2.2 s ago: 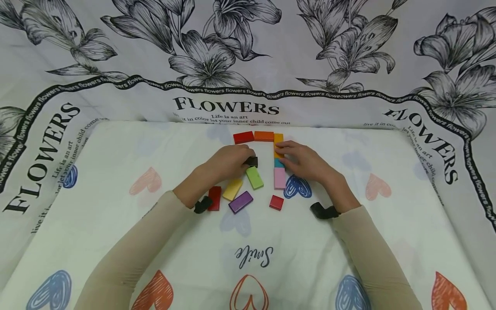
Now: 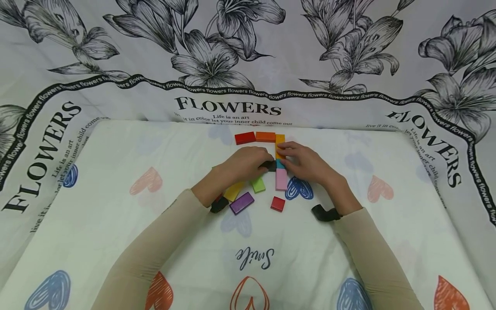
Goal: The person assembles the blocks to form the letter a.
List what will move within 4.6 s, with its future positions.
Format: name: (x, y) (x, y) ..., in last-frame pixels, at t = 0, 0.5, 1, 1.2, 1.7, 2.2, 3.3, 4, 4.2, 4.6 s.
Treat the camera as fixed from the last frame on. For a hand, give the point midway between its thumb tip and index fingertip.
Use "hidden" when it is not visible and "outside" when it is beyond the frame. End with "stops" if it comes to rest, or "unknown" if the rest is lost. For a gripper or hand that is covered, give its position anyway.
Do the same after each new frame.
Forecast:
darker green block: hidden hidden hidden hidden (215, 168) (215, 168) (228, 169) (228, 167) (228, 166) (234, 165)
left hand: (265, 169) (266, 167) (266, 167) (267, 166) (267, 166) (264, 162) (232, 168) (225, 168) (225, 167) (232, 165)

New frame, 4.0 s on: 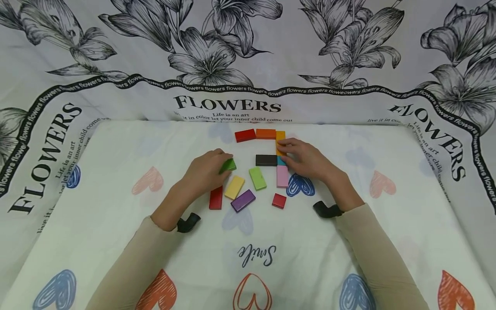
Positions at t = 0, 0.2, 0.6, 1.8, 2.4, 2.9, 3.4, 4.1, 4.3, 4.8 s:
darker green block: (228, 165) (228, 164) (234, 163) (247, 162) (247, 162) (247, 162) (247, 163) stops
left hand: (225, 166) (226, 166) (232, 164) (245, 162) (246, 163) (245, 163) (246, 163) (242, 161) (235, 162) (224, 169)

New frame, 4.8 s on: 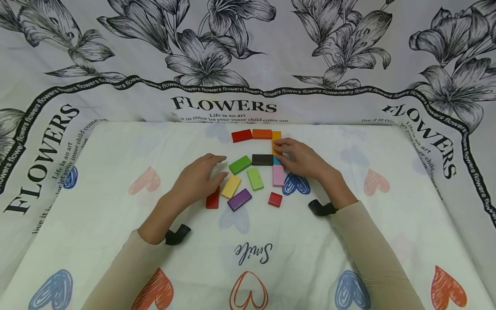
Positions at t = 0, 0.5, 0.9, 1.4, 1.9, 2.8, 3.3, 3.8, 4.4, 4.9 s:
left hand: (221, 168) (226, 179) (230, 186) (228, 189) (226, 190) (224, 186) (226, 186) (228, 185) (227, 186) (215, 194)

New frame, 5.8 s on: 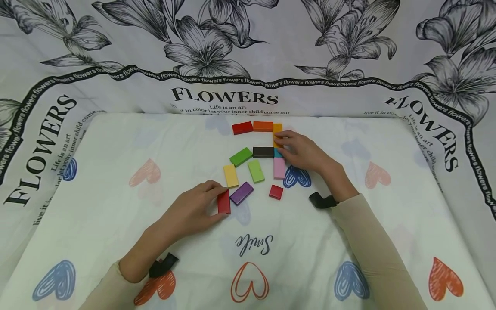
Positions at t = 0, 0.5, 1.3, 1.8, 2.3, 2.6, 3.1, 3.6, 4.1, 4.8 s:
long pinkish-red block: (224, 202) (236, 204) (239, 202) (241, 201) (242, 199) (244, 199) (247, 203) stops
purple block: (242, 193) (250, 193) (253, 194) (254, 194) (255, 194) (256, 194) stops
left hand: (222, 204) (233, 206) (233, 206) (234, 204) (235, 204) (236, 204) (237, 204) (238, 203) stops

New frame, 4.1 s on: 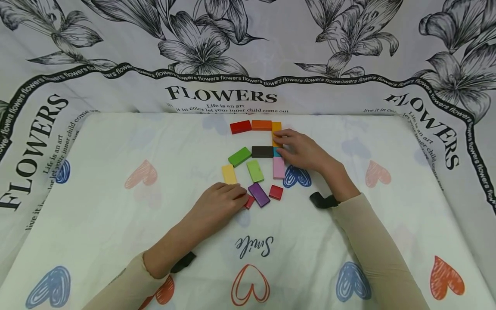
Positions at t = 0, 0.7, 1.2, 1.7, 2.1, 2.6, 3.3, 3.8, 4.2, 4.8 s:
left hand: (238, 203) (240, 203) (235, 200) (234, 199) (232, 196) stops

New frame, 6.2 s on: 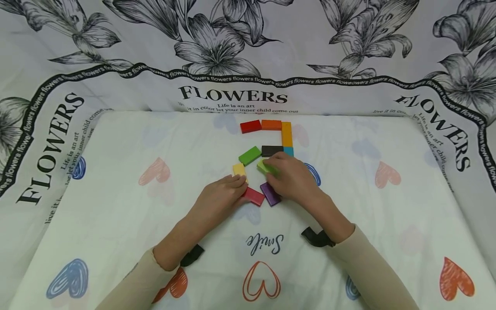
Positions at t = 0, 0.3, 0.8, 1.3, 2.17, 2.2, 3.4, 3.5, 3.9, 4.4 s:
lime green block: (267, 169) (276, 171) (291, 180) (302, 188) (303, 190) (303, 190) hidden hidden hidden (295, 191)
right hand: (260, 169) (269, 174) (283, 183) (294, 190) (296, 194) (296, 194) (274, 200) (275, 200) (275, 197) (277, 190)

